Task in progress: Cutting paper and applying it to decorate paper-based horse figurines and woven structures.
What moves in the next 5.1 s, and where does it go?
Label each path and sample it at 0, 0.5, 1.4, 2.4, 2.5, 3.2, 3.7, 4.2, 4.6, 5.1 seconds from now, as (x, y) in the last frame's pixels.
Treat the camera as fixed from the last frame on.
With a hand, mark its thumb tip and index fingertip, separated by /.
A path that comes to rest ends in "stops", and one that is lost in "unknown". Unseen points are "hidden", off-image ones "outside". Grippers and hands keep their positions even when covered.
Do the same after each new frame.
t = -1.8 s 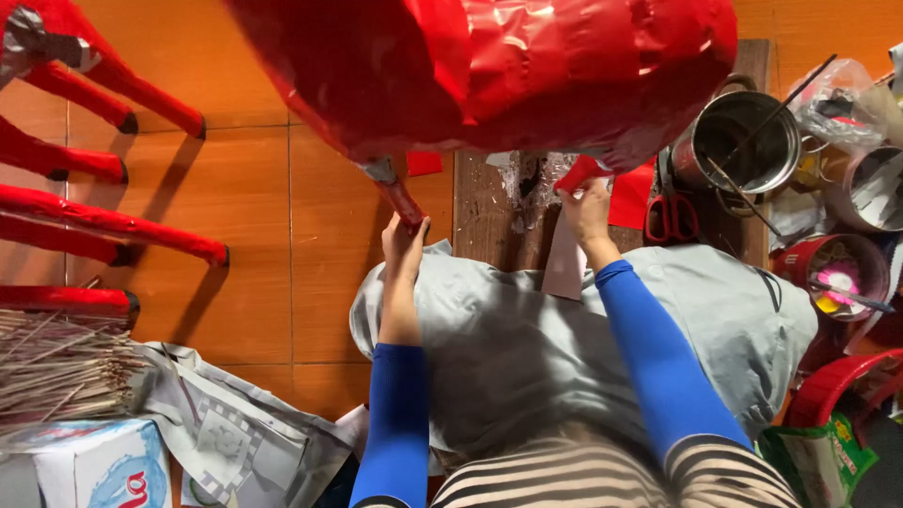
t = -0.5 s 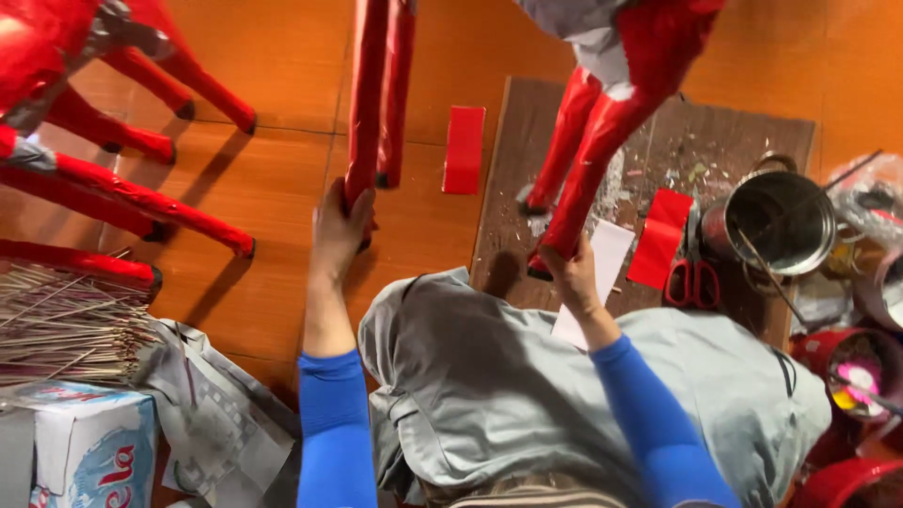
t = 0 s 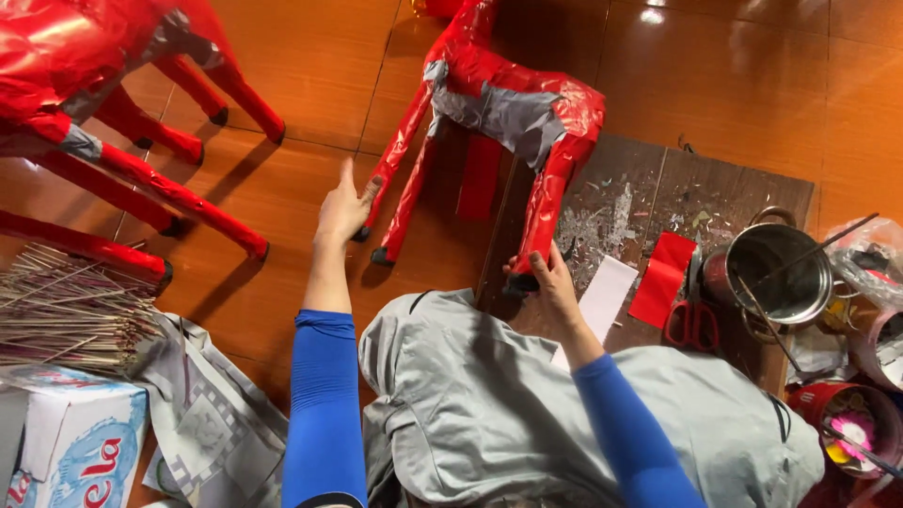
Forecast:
small red paper horse figurine: (505, 102) (485, 114) stops
left hand: (382, 181)/(354, 170) (392, 326)/(387, 318) (350, 356)/(320, 344) (327, 352)/(311, 332) (325, 354)/(309, 333) (331, 196)/(276, 151) (607, 101)/(590, 15) (707, 179)/(712, 99) (616, 277)/(623, 231) (523, 350)/(521, 321)
right hand: (537, 253)/(530, 236) (451, 494)/(432, 479) outside/(433, 507) (457, 507)/(438, 500) (456, 506)/(438, 501) (449, 506)/(428, 503) (443, 505)/(419, 502) (440, 494)/(430, 503) (448, 496)/(440, 504) (438, 490)/(417, 482)

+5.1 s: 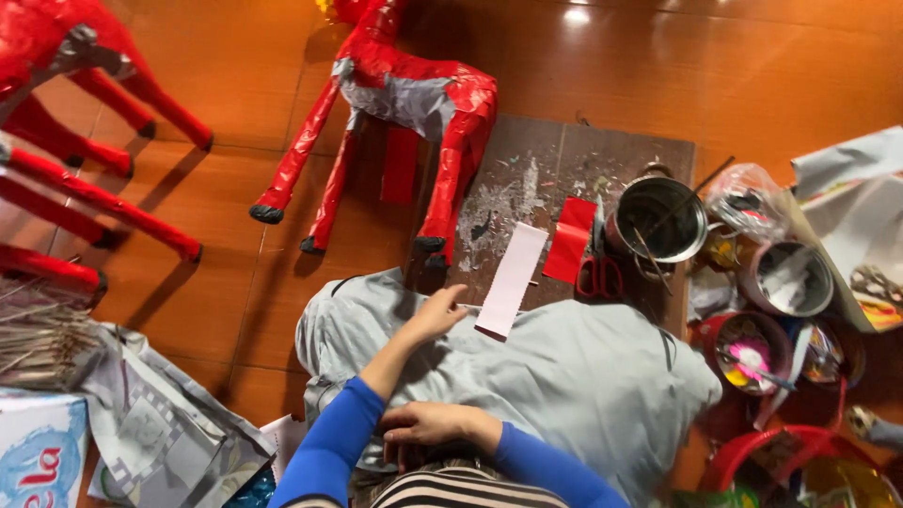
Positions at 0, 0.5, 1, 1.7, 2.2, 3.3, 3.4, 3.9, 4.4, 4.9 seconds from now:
grey patterned cloth: (167, 428) (167, 428) (167, 428) (167, 428) (167, 428) (167, 428) (167, 428) (185, 415) (199, 397) (191, 393)
left hand: (469, 312)/(466, 287) (454, 298)/(454, 279) (559, 260)/(563, 205) (554, 276)/(552, 238) (422, 328)/(429, 309) (254, 437)/(247, 431) (254, 440)/(246, 437) (242, 462)/(240, 466) (232, 434)/(240, 427) (176, 486)/(188, 474)
right hand: (387, 439)/(369, 437) (401, 432)/(380, 429) (399, 440)/(386, 443) (404, 453)/(403, 465) (403, 449)/(382, 449) (378, 407)/(365, 403) (380, 403)/(367, 398) (385, 391)/(390, 388) (384, 387)/(376, 380) (387, 392)/(381, 387)

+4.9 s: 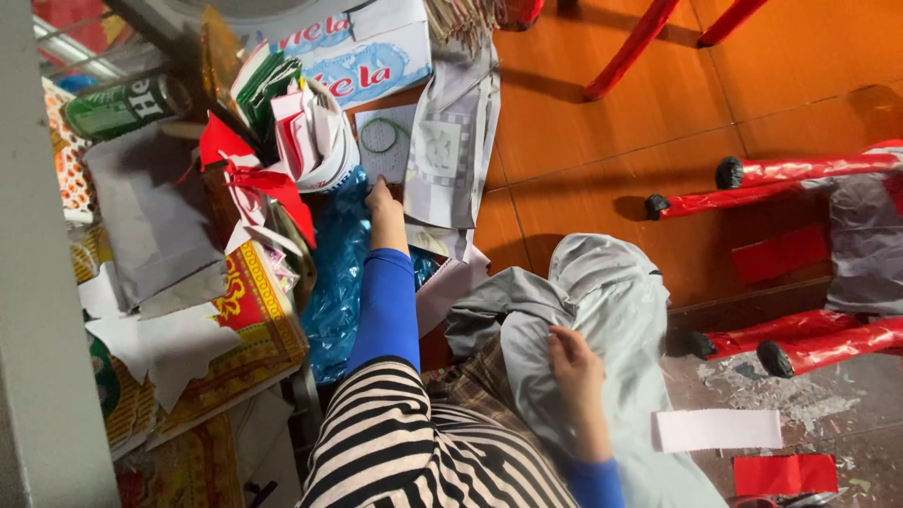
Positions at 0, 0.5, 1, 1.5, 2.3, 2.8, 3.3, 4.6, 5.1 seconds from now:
stack of white notebook paper: (384, 144) (430, 85) (649, 195) (652, 340) (665, 336) (664, 339) (660, 340) (652, 342) (644, 334)
green wire loop: (380, 135) (451, 68) (484, 81) (512, 92) stops
left hand: (378, 166)/(385, 169) (393, 119)/(385, 117) (531, 118)/(531, 103) (575, 249)/(585, 224) (578, 241)/(587, 217) (578, 241)/(587, 221) (576, 241)/(585, 221) (569, 240)/(578, 223) (563, 236)/(570, 220)
right hand: (553, 339)/(553, 330) (548, 335)/(549, 325) (564, 346)/(562, 346) outside outside outside outside outside (681, 397)/(682, 407)

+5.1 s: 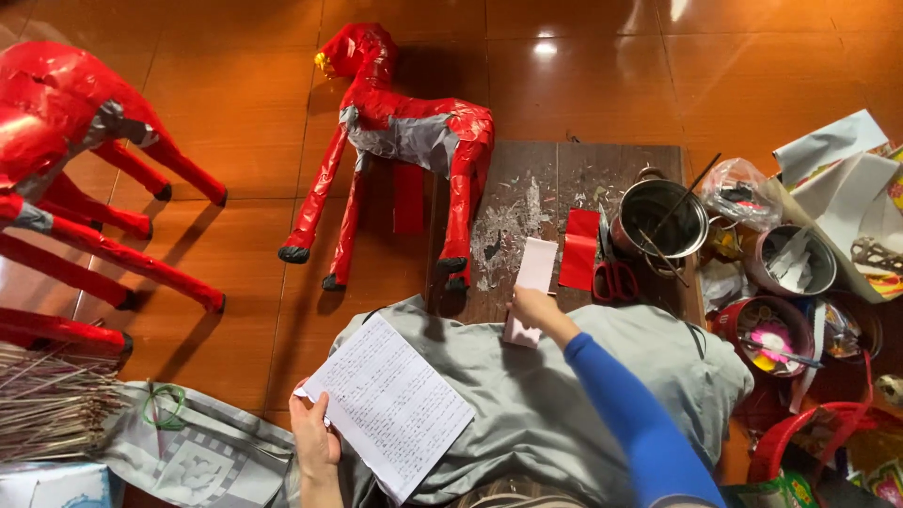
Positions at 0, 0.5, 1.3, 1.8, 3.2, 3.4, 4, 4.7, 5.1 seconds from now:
stack of white notebook paper: (388, 405) (386, 405) (384, 400) (382, 403) (383, 395) (351, 364) (367, 359) (352, 356) (243, 412)
handwritten white paper sheet: hidden hidden hidden hidden (395, 430) (380, 406) (395, 438) (402, 406) (452, 354)
left hand: (323, 393)/(312, 379) (322, 395)/(310, 381) (315, 394)/(301, 382) (319, 392)/(308, 380) (337, 404)/(346, 393) (310, 395)/(314, 380) (322, 397)/(318, 379) (302, 396)/(297, 379) (181, 472)/(172, 457)
right hand: (506, 305)/(517, 303) (573, 202)/(598, 179) (444, 340)/(456, 334) (398, 398)/(388, 353) (405, 468)/(382, 450) (412, 428)/(379, 426) (387, 449)/(368, 376) (408, 458)/(387, 450) (492, 356)/(482, 346)

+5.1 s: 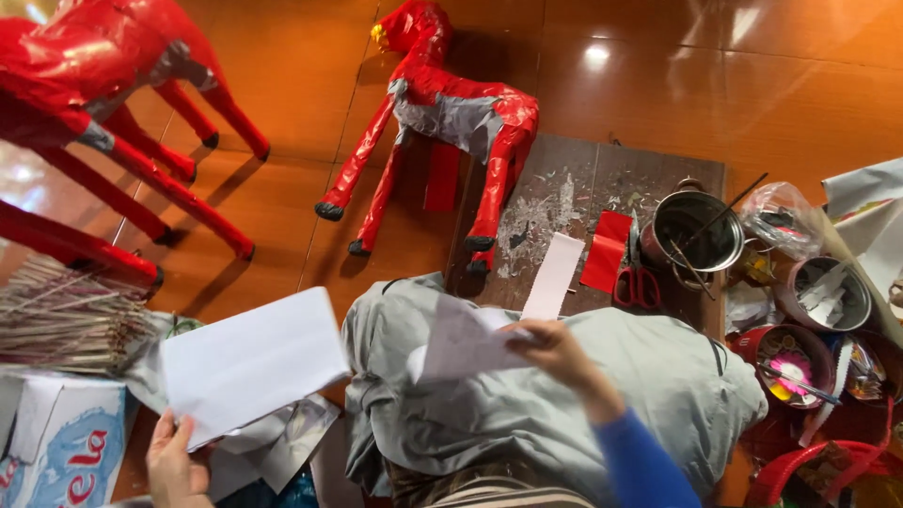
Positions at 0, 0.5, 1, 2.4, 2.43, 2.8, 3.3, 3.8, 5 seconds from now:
stack of white notebook paper: (254, 367) (240, 399) stops
handwritten white paper sheet: (468, 343) (461, 331) (502, 338) (469, 331) (463, 331) (448, 344) (498, 317) (491, 325) (452, 370)
left hand: (189, 413)/(182, 397) (390, 349)/(378, 314) (490, 347)/(491, 343) (413, 347)/(420, 338) (402, 345)/(408, 334) (428, 359)/(432, 347) (477, 346)/(485, 334) (481, 336)/(488, 326) (383, 348)/(395, 336)
right hand: (508, 351)/(500, 340) (480, 369)/(468, 354) (503, 359)/(505, 337) (619, 284)/(609, 297) (626, 283)/(616, 296) (590, 281)/(589, 283) (507, 337)/(506, 312) (499, 339)/(500, 326) (577, 287)/(578, 290)

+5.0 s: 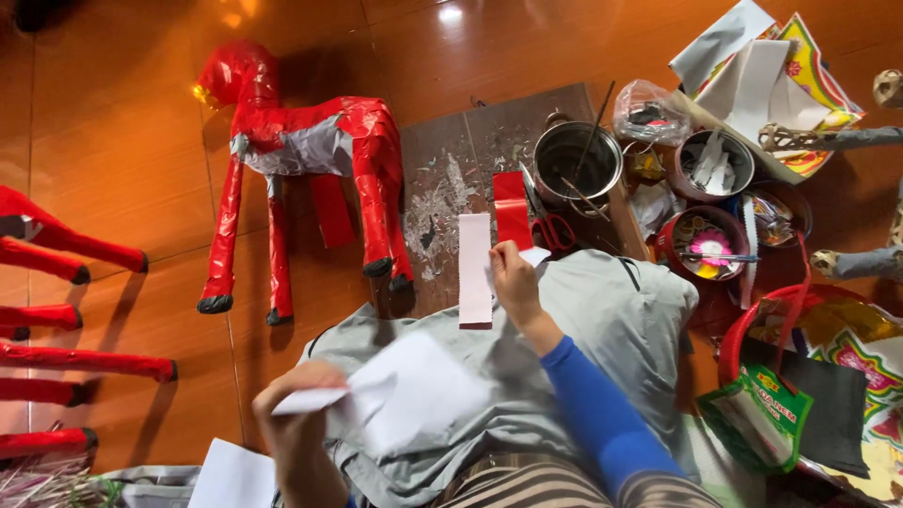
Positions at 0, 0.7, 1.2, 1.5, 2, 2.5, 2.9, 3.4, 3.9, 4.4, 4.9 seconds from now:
handwritten white paper sheet: (402, 388) (411, 319) (406, 317) (403, 321) (434, 345) (438, 326) (438, 339) stops
left hand: (312, 408)/(322, 390) (415, 327)/(416, 318) (396, 314)/(397, 307) (399, 313)/(379, 290) (429, 325)/(430, 305) (430, 339)/(416, 293) (428, 333)/(424, 310) (426, 338)/(421, 314) (419, 337)/(409, 303) (421, 339)/(425, 319) (422, 348)/(423, 331)
right hand: (495, 251)/(498, 252) (441, 314)/(417, 295) (423, 346)/(416, 334) (423, 348)/(409, 313) (440, 333)/(435, 323) (447, 306)/(446, 277) (444, 319)/(434, 311) (445, 332)/(424, 336) (440, 325)/(428, 294) (450, 332)/(439, 330) (442, 339)/(431, 328)

